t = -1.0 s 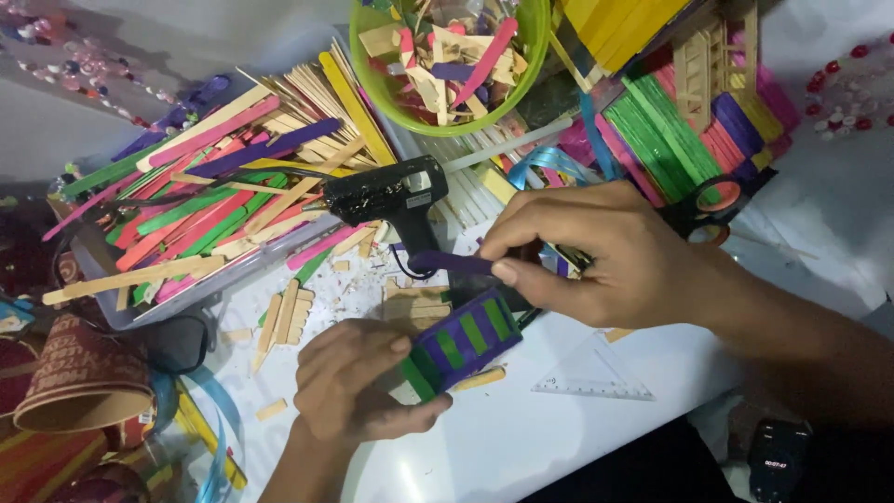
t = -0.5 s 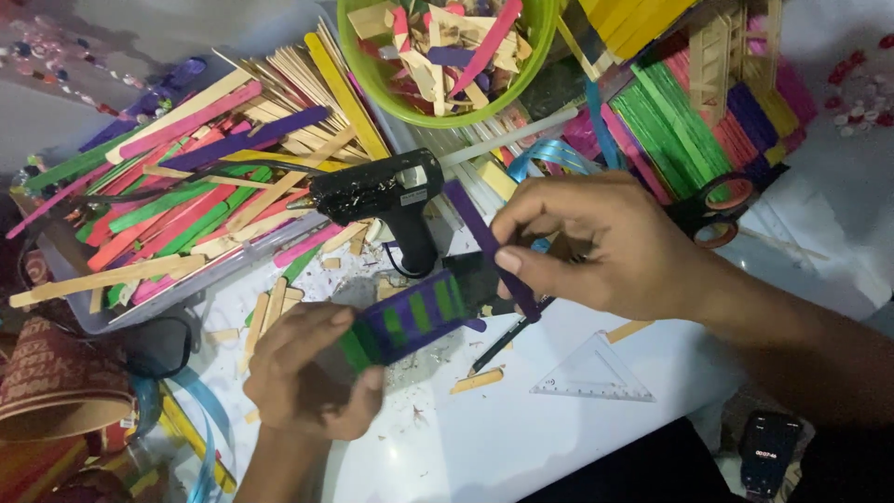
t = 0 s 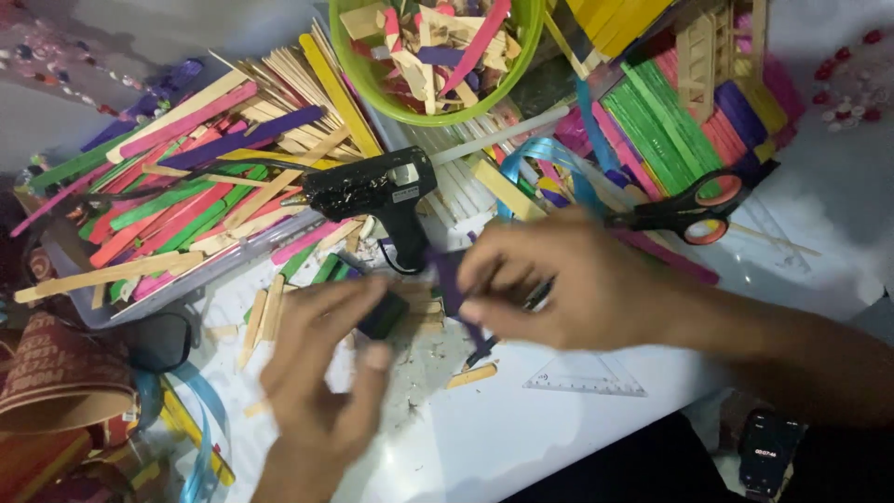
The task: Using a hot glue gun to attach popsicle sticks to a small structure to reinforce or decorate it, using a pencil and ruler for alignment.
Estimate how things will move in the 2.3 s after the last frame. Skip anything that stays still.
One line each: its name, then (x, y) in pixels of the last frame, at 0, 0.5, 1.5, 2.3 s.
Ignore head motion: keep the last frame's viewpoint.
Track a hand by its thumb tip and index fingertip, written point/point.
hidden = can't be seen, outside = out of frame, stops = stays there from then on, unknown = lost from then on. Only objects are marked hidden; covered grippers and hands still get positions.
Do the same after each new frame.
green and purple popsicle stick structure: (358, 295) (334, 289) stops
purple popsicle stick: (457, 296) (428, 282) (428, 307) (427, 300)
blue ribbon: (539, 156) (539, 156) (539, 156) (637, 185)
pale yellow utility knife: (511, 194) (511, 194) (520, 218) (524, 262)
left hand: (377, 338)/(375, 295) (411, 302)/(444, 278) (408, 329)/(431, 306) (409, 323)/(428, 304)
right hand: (471, 316)/(463, 295) (559, 260)/(551, 225) (575, 240)/(553, 209) (652, 233)/(681, 195)

